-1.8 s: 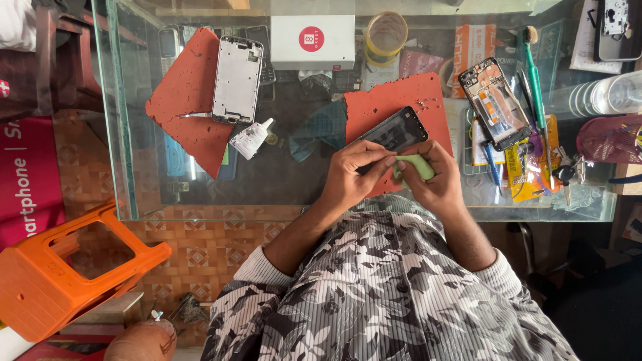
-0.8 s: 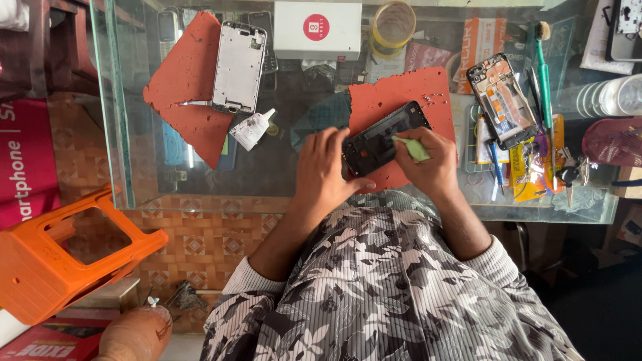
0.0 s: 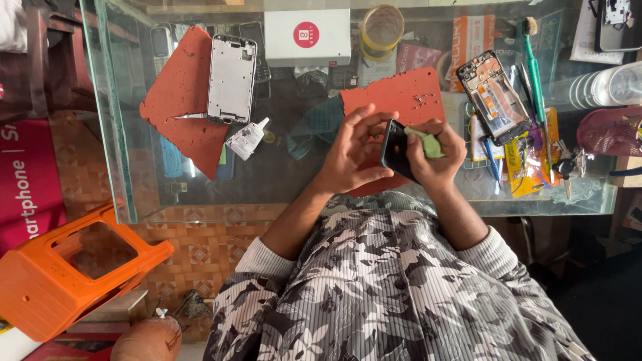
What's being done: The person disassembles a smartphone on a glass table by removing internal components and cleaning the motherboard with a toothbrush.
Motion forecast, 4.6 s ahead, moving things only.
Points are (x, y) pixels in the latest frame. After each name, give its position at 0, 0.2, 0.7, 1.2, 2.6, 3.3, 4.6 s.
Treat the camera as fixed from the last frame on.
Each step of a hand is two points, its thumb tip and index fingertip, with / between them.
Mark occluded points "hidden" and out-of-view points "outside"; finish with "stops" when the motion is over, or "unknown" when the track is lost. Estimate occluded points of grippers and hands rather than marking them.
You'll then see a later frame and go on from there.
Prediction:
black phone back cover: (399, 151) (396, 146) (380, 161) stops
green pointed tool: (429, 144) (424, 139) (411, 140) (407, 142) (401, 145) (406, 141) (407, 144)
left hand: (386, 176)/(372, 111) (389, 161)/(386, 107) (366, 134)/(391, 123) (371, 133)/(377, 152) (370, 133)/(371, 154) (376, 133)/(382, 148) (377, 135)/(373, 156)
right hand: (415, 132)/(419, 133) (409, 127)/(416, 128) (397, 130)/(402, 124) (393, 134)/(399, 127) (385, 136)/(393, 131) (389, 134)/(396, 125) (392, 134)/(400, 129)

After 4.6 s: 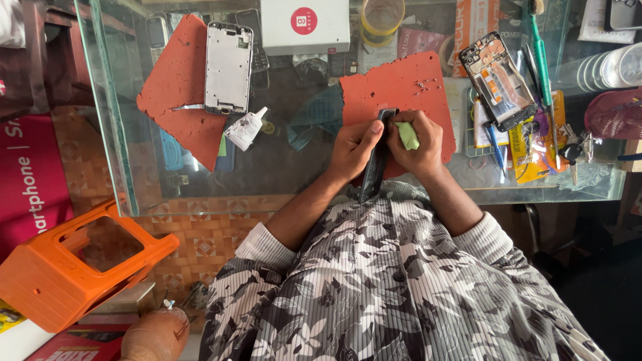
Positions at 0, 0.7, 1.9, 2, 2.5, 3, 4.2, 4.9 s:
left hand: (376, 126)/(373, 148) (373, 123)/(369, 146) (377, 132)/(388, 139) (375, 131)/(388, 137) (377, 132)/(390, 122) (381, 130)/(387, 135) (363, 117)/(365, 142) (379, 125)/(388, 122)
right hand: (392, 124)/(400, 119) (397, 119)/(405, 116) (395, 121)/(401, 115) (394, 121)/(401, 114) (391, 126)/(397, 119) (392, 123)/(398, 117) (402, 119)/(411, 113) (400, 117)/(406, 110)

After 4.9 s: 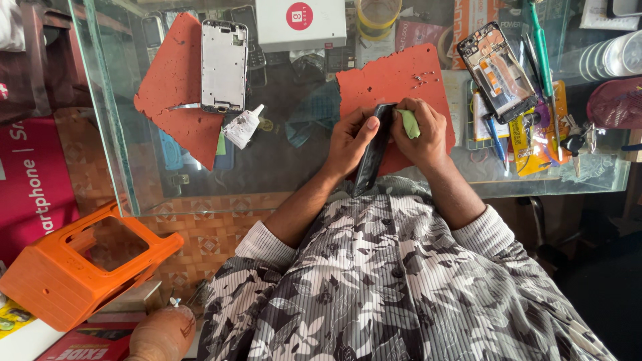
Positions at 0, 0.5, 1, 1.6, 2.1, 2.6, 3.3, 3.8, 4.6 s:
left hand: (375, 121)/(385, 118) (376, 121)/(385, 120) (374, 120)/(383, 122) (375, 121)/(383, 124) (375, 121)/(382, 124) (365, 113)/(380, 115) (368, 116)/(372, 128) stops

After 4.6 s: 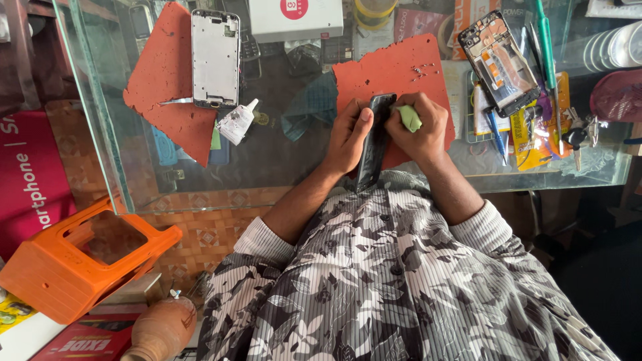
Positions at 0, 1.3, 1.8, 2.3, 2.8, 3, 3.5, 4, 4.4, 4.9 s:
black phone back cover: (374, 143) (366, 142) (368, 143) (368, 141) (368, 141) (370, 143) (370, 143) (368, 142) (358, 140) (365, 138)
green pointed tool: (408, 118) (402, 115) (403, 113) (403, 111) (401, 112) (403, 115) (403, 117) (401, 115) (448, 94) (417, 112)
left hand: (367, 113)/(373, 121) (365, 109)/(368, 115) (364, 109)/(368, 117) (359, 109)/(364, 117) (360, 109)/(365, 117) (362, 110)/(367, 118) (361, 109)/(366, 117) (360, 110)/(365, 118) (327, 99)/(377, 98) (353, 106)/(369, 94)
right hand: (395, 110)/(401, 103) (385, 106)/(391, 100) (387, 105)/(393, 101) (387, 104)/(393, 100) (384, 105)/(389, 100) (386, 109)/(391, 104) (386, 110)/(391, 105) (386, 108)/(390, 102) (430, 83)/(433, 81) (401, 102)/(411, 98)

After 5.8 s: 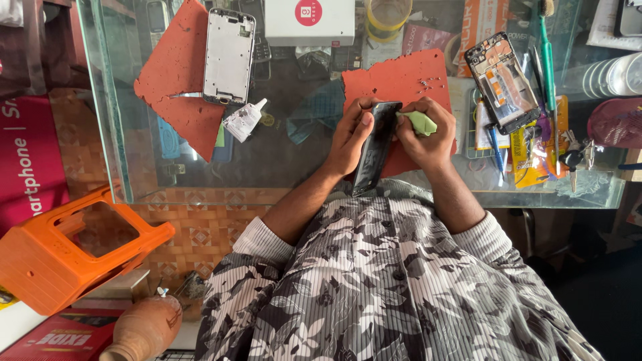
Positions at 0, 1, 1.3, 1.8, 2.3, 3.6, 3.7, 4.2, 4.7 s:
black phone back cover: (375, 148) (377, 148) (376, 148) (379, 149) (378, 146) (355, 122) (359, 117) (343, 117) (381, 197)
green pointed tool: (420, 122) (424, 124) (413, 126) (414, 126) (422, 122) (413, 100) (413, 101) (425, 102) (454, 116)
left hand: (369, 115)/(384, 104) (369, 118)/(384, 109) (370, 114)/(382, 104) (379, 120)/(387, 107) (369, 114)/(381, 101) (356, 159)/(322, 87) (373, 156)/(341, 91) (332, 142)/(301, 69) (342, 193)/(379, 123)
right hand: (404, 116)/(408, 112) (409, 114)/(410, 108) (398, 115)/(402, 105) (399, 115)/(406, 110) (405, 113)/(412, 113) (401, 96)/(398, 89) (401, 96)/(398, 90) (412, 94)/(413, 88) (434, 109)/(433, 102)

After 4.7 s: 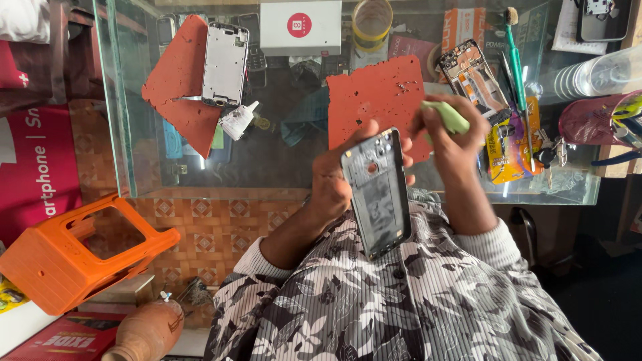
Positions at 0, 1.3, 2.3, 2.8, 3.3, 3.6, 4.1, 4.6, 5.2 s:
black phone back cover: (377, 194) (393, 196) (379, 197) (404, 247) (403, 202) (409, 201) (407, 199) stops
green pointed tool: (448, 116) (434, 187) (493, 162) (481, 163) (465, 217) (456, 216) (454, 209) (453, 210) (447, 208)
left hand: (339, 190)/(373, 123) (390, 215)/(401, 141) (346, 198)/(380, 134) (364, 293)/(420, 199) (387, 253)/(409, 160) (396, 259)/(408, 176) (393, 253)/(406, 178) (391, 248)/(404, 176) (392, 241)/(405, 174)
right hand: (428, 111)/(427, 104) (410, 156)/(422, 155) (454, 145)/(453, 139) (458, 144)/(465, 137) (437, 189)/(450, 175) (422, 186)/(444, 172) (421, 177)/(441, 166) (420, 179)/(438, 169) (412, 177)/(438, 166)

